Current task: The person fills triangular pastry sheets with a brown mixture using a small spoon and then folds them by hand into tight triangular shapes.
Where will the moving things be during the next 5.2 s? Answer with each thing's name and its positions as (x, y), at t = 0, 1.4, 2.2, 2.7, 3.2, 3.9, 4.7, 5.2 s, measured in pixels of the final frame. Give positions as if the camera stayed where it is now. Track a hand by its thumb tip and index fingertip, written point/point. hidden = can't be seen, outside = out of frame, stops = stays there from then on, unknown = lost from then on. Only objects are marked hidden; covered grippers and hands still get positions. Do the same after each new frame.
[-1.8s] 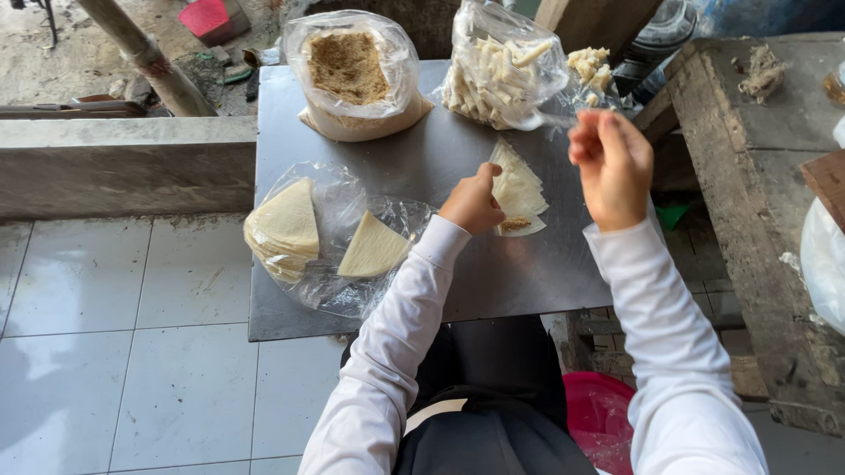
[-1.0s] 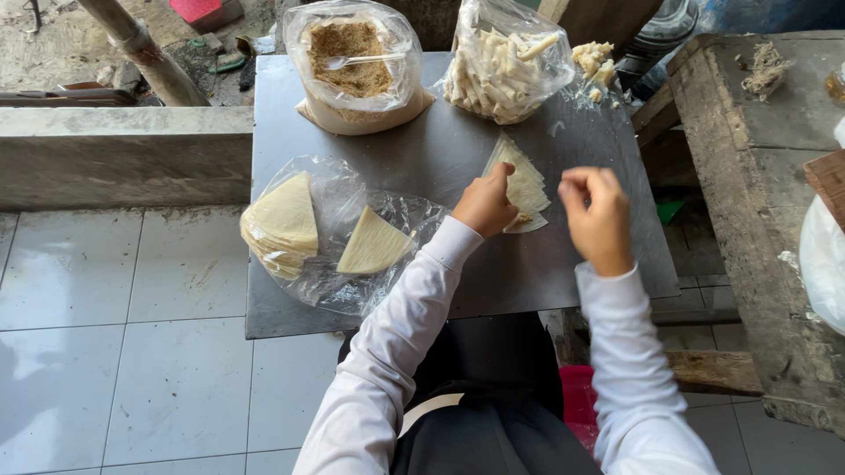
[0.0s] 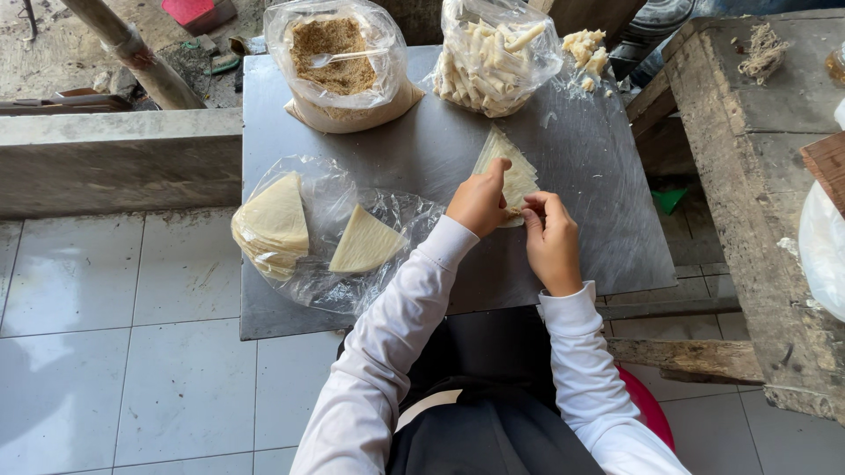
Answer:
triangular pastry sheet: (514, 202) (510, 209) (509, 203) (505, 200) (505, 196) (508, 193) (504, 193) (504, 183)
left hand: (504, 210)/(507, 164) (498, 216)/(507, 189) (502, 210)/(507, 183) (503, 207)/(485, 182) (499, 201)/(489, 182) (500, 201)/(492, 174) (498, 197)/(486, 169) (495, 188)/(495, 162)
right hand: (525, 208)/(529, 199) (513, 230)/(512, 218) (512, 216)/(519, 207) (514, 206)/(522, 201) (512, 201)/(520, 196) (514, 198)/(519, 192) (513, 197)/(519, 188) (506, 188)/(514, 175)

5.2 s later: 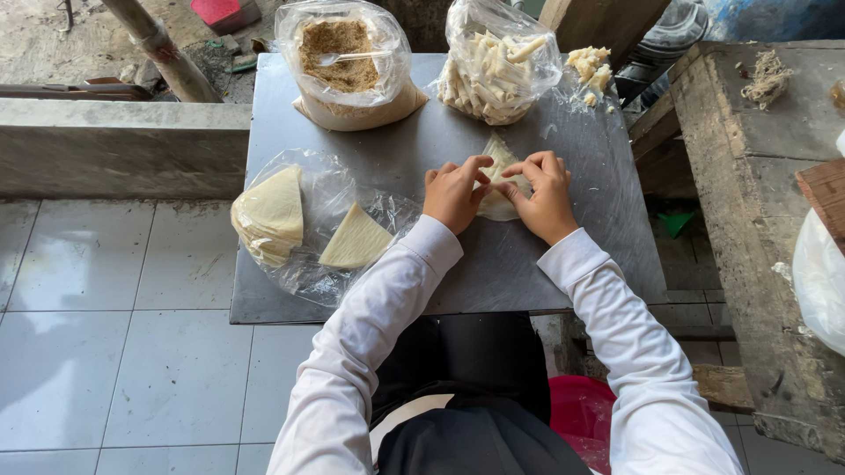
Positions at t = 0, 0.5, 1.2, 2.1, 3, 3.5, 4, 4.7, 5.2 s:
small clear plastic spoon: (347, 57) (347, 57) (335, 54) (355, 53) (394, 56) (521, 170) (518, 211) (521, 214) (540, 195)
triangular pastry sheet: (498, 182) (520, 142) hidden hidden hidden hidden hidden hidden hidden
left hand: (489, 187)/(490, 161) (486, 197)/(471, 166) (483, 197)/(475, 175) (475, 203)/(469, 175) (472, 205)/(470, 170) (467, 206)/(467, 175) (472, 204)/(470, 173) (470, 206)/(471, 173) (476, 210)/(471, 171)
right hand: (499, 187)/(508, 176) (527, 145)/(535, 144) (361, 47)/(367, 37) (382, 43)/(380, 44) (429, 52)/(426, 52) (565, 175)/(559, 170) (551, 212)/(549, 208) (565, 215)/(557, 209) (573, 197)/(574, 193)

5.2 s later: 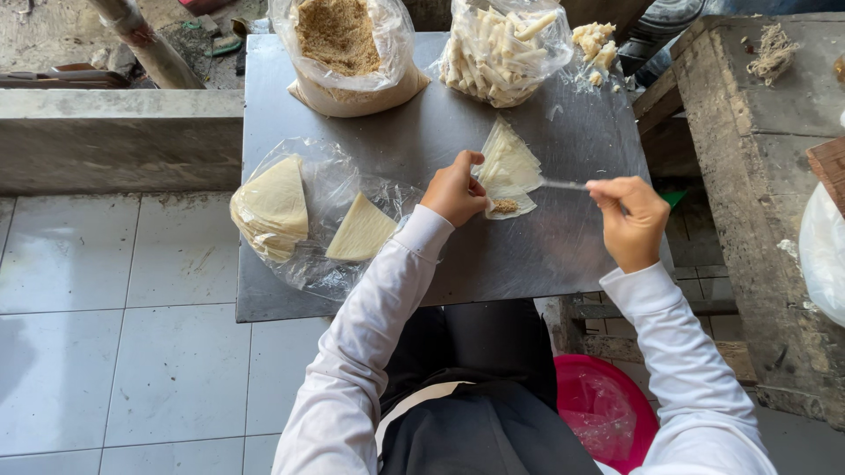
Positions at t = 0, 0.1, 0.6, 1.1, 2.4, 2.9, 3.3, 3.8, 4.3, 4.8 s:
small clear plastic spoon: (553, 183) (551, 153) (362, 52) (362, 61) stops
left hand: (487, 201)/(480, 160) (488, 202)/(479, 160) (491, 200)/(481, 160) (488, 194)/(483, 154) (499, 198)/(486, 152) (500, 197)/(486, 150) (498, 196)/(487, 152) (490, 196)/(493, 147) (486, 196)/(503, 170) (488, 198)/(503, 175)
right hand: (590, 187)/(591, 182) (589, 162)/(591, 157) (378, 45)/(392, 4) (537, 185)/(541, 177) (519, 200)/(527, 187) (527, 198)/(535, 195) (505, 207)/(506, 194) stops

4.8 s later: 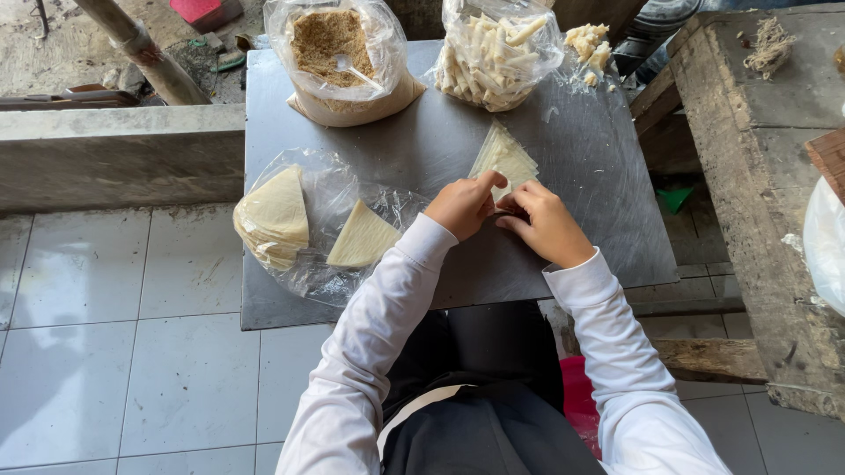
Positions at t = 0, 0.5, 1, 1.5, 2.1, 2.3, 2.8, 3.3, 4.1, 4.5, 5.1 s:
triangular pastry sheet: (500, 197) (500, 198) (499, 197) (497, 192) (496, 189) (497, 188) (499, 183) (495, 176) (492, 160) (506, 136) hidden
left hand: (487, 206)/(501, 182) (493, 206)/(497, 183) (495, 216)/(497, 186) (499, 205)/(485, 177) (487, 194)/(477, 167) (484, 192)/(487, 169) (490, 187)/(486, 163) (483, 181)/(468, 156) (487, 173)/(484, 142) (492, 153)/(473, 130) (487, 196)/(475, 170)
right hand: (502, 218)/(502, 205) (504, 209)/(504, 202) (507, 216)/(512, 206) (500, 207)/(509, 199) (502, 195)/(510, 190) (503, 199)/(511, 192) (503, 191)/(510, 184) (500, 180)/(509, 166) (497, 172)/(494, 160) (509, 135)/(515, 127) (426, 81)/(435, 62)

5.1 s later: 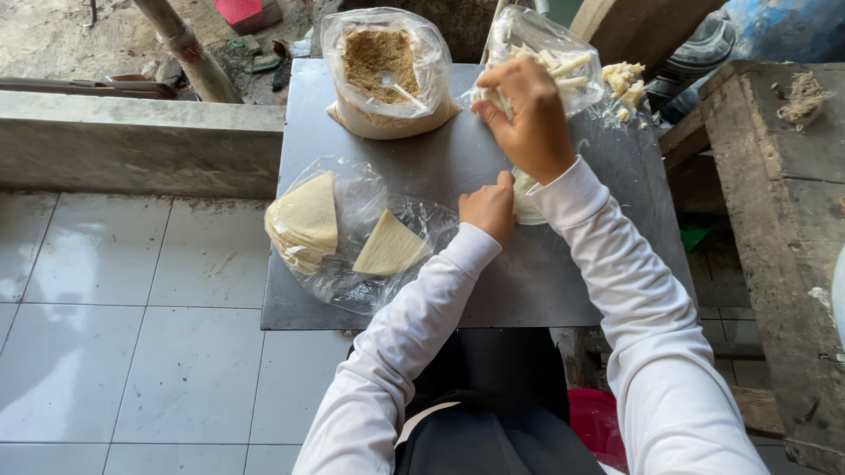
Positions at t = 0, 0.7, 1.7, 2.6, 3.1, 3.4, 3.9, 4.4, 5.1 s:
small clear plastic spoon: (400, 90) (397, 92) (395, 67) (397, 71) stops
left hand: (514, 216)/(505, 190) (529, 203)/(522, 187) (521, 208)/(511, 191) stops
right hand: (474, 101)/(485, 84) (407, 104)/(405, 90) (407, 43)/(399, 52) (415, 53)/(406, 62) (416, 52)/(406, 61) (417, 53)/(406, 61) (415, 55)/(404, 63) (424, 50)/(412, 59) (420, 58)/(410, 65)

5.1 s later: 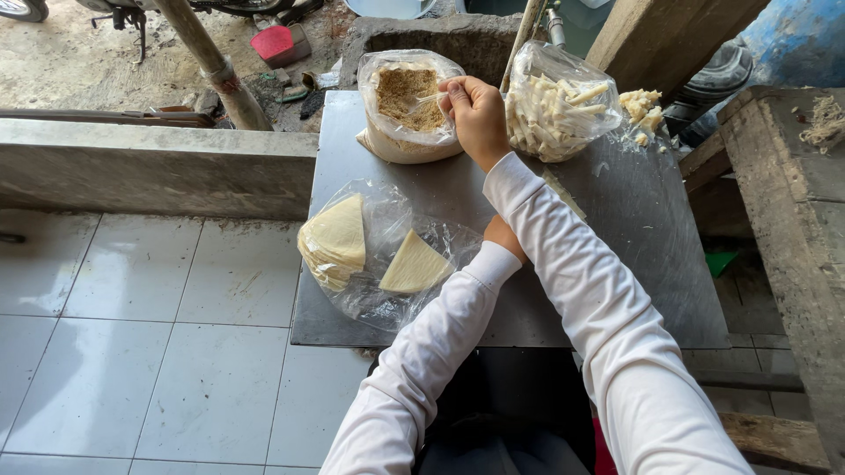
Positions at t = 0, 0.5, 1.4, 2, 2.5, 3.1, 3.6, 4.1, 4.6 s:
small clear plastic spoon: (424, 99) (428, 101) (574, 149) (574, 223) (581, 227) (487, 103) (436, 120) stops
left hand: (542, 225)/(533, 216) (543, 226)/(534, 217) (537, 228)/(532, 198) (540, 229)/(531, 195) (536, 218)/(529, 196) (544, 227)/(536, 192) stops
right hand: (450, 85)/(440, 91) (461, 83)/(448, 89) (645, 148)/(625, 145) (626, 212)/(609, 215) (637, 220)/(621, 221) (538, 103)/(521, 98) (597, 201)/(599, 199) (584, 228)/(590, 227) (575, 224)/(586, 218)

